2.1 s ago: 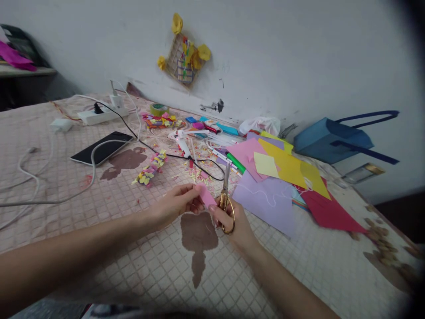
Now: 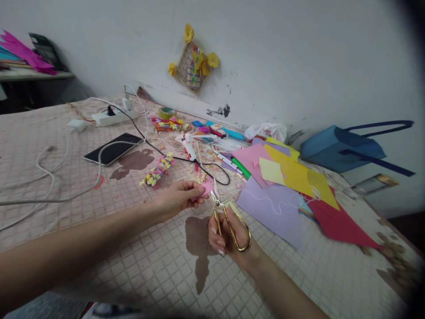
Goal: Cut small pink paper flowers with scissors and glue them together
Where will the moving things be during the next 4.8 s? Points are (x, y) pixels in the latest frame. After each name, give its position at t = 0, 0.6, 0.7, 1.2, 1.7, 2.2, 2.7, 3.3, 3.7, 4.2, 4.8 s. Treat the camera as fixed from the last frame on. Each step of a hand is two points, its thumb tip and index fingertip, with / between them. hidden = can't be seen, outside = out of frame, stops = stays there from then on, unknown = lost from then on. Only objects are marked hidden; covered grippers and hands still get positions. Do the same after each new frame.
gold-handled scissors: (221, 215) (226, 211) (234, 205) (246, 194) (230, 201) (227, 205) (230, 204) (239, 201) stops
small folded pink paper piece: (207, 189) (207, 189) (210, 195) (212, 193) (213, 206) (215, 221) (214, 216) hidden hidden hidden hidden
left hand: (206, 190)/(203, 194) (206, 191)/(202, 195) (208, 195)/(205, 201) (209, 195)/(208, 202) (211, 216)/(222, 218) (210, 215)/(223, 215) (213, 214)/(218, 212) (206, 213)/(227, 208) (208, 216)/(228, 213) (207, 215)/(228, 211) (207, 218)/(227, 216)
right hand: (229, 205)/(217, 232) (228, 207)/(223, 229) (228, 205)/(225, 221) (235, 199)/(236, 203) (227, 205)/(223, 215) (220, 219)/(221, 220) (219, 215)/(219, 218) (230, 208)/(228, 210) (228, 208)/(230, 216) (229, 207)/(229, 214) (226, 210)/(228, 216)

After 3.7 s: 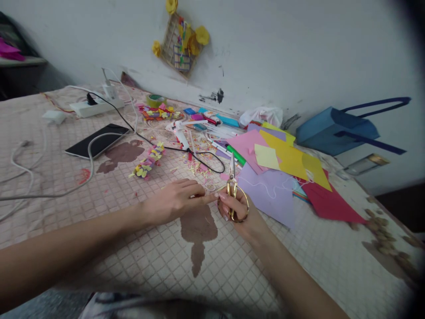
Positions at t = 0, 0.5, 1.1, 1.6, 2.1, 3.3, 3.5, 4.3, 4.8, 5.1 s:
gold-handled scissors: (232, 187) (234, 187) (232, 187) (233, 186) (235, 186) (230, 196) (226, 200) (211, 213) (218, 198) (225, 193)
left hand: (201, 204)/(221, 200) (200, 203)/(221, 198) (200, 206)/(221, 203) (198, 204)/(220, 201) (197, 202)/(220, 199) (206, 208)/(215, 212) (205, 207)/(214, 209) (206, 215)/(208, 213) (207, 206)/(211, 196) (202, 207)/(209, 200)
right hand: (221, 195)/(223, 203) (222, 194)/(222, 201) (219, 197)/(222, 203) (220, 199)/(221, 202) (222, 197)/(220, 200) (219, 203)/(220, 208) (215, 206)/(215, 206) (219, 212)/(223, 219) (207, 209)/(210, 212) (213, 202)/(214, 206)

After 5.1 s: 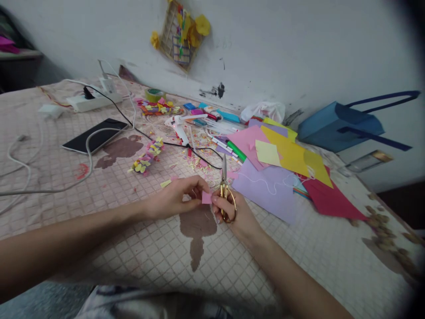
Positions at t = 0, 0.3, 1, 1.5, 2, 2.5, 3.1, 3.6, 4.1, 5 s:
gold-handled scissors: (224, 189) (224, 189) (224, 189) (221, 190) (213, 200) (213, 202) (213, 203) (213, 203) (213, 203) (225, 189)
small folded pink paper piece: (207, 198) (205, 199) (206, 199) (203, 192) (197, 175) (196, 176) (196, 176) (196, 176) (196, 176) (206, 203)
left hand: (201, 203)/(208, 196) (199, 201)/(206, 199) (205, 195)/(207, 192) (206, 193)/(201, 195) (197, 175)/(192, 178) (198, 177)/(191, 179) (197, 177)/(191, 179) (197, 177)/(190, 178) (198, 178)/(190, 177) (205, 204)/(208, 195)
right hand: (213, 198)/(214, 201) (213, 196)/(214, 205) (213, 198)/(214, 203) (218, 189)/(209, 203) (210, 201)/(209, 220) (207, 203)/(209, 221) (207, 202)/(210, 221) (207, 203)/(212, 221) (207, 203)/(212, 221) (213, 199)/(213, 204)

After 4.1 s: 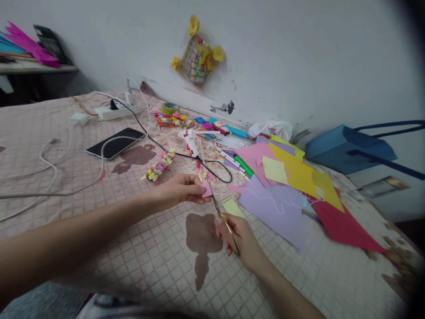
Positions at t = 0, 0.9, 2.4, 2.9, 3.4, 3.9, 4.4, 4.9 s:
gold-handled scissors: (222, 218) (234, 204) (233, 205) (231, 206) stops
small folded pink paper piece: (207, 189) (215, 217) (215, 216) (214, 217) stops
left hand: (208, 191)/(200, 190) (214, 218)/(217, 209) (216, 216)/(211, 216) (215, 217)/(210, 217) (217, 222)/(213, 221) (217, 222)/(210, 226) (217, 215)/(211, 222) (217, 218)/(210, 223)
right hand: (216, 217)/(219, 237) (222, 213)/(222, 219) (222, 211)/(221, 225) (218, 213)/(218, 223) (217, 216)/(220, 225) (216, 217)/(217, 226) stops

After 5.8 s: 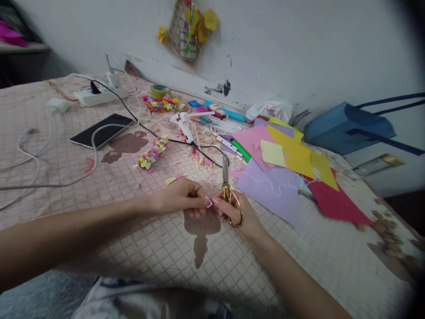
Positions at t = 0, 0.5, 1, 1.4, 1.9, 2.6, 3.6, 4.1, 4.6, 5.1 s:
gold-handled scissors: (226, 190) (232, 185) (251, 174) (240, 170) (238, 170) (242, 174) (231, 181) (228, 182) (227, 184) (231, 184)
small folded pink paper piece: (209, 203) (208, 201) (208, 199) (208, 196) (208, 196) (207, 191) (209, 196) stops
pink paper strip offcut: (236, 173) (236, 173) (236, 173) (236, 173) (233, 171) (231, 169) (222, 179) (215, 181) stops
left hand: (213, 204)/(204, 209) (213, 203)/(204, 207) (214, 202)/(208, 205) (213, 199)/(207, 203) (212, 198)/(207, 202) (209, 192)/(202, 199) (211, 196)/(213, 197) (211, 196)/(206, 194) (211, 196)/(207, 187) (213, 199)/(211, 196)
right hand: (215, 199)/(215, 206) (221, 194)/(223, 201) (245, 175)/(246, 177) (238, 174)/(240, 177) (237, 174)/(241, 177) (230, 178)/(234, 184) (218, 188)/(222, 195) (215, 190)/(219, 197) (212, 193)/(216, 200) (215, 191)/(219, 200)

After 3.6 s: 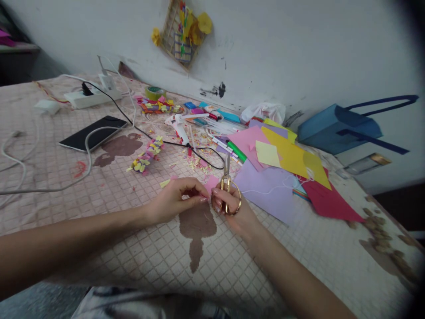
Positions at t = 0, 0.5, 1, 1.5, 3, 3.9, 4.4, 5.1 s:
pink paper strip offcut: (212, 184) (205, 187) (201, 189) (203, 189) (202, 194) (202, 195) (200, 194) (202, 191)
left hand: (206, 199)/(208, 199) (207, 199)/(201, 197) (206, 199)/(202, 190) (208, 202)/(206, 199) (207, 206)/(205, 209) (208, 204)/(203, 210) (208, 203)/(201, 212) (206, 195)/(202, 202)
right hand: (213, 190)/(217, 197) (211, 193)/(215, 200) (207, 195)/(211, 203) stops

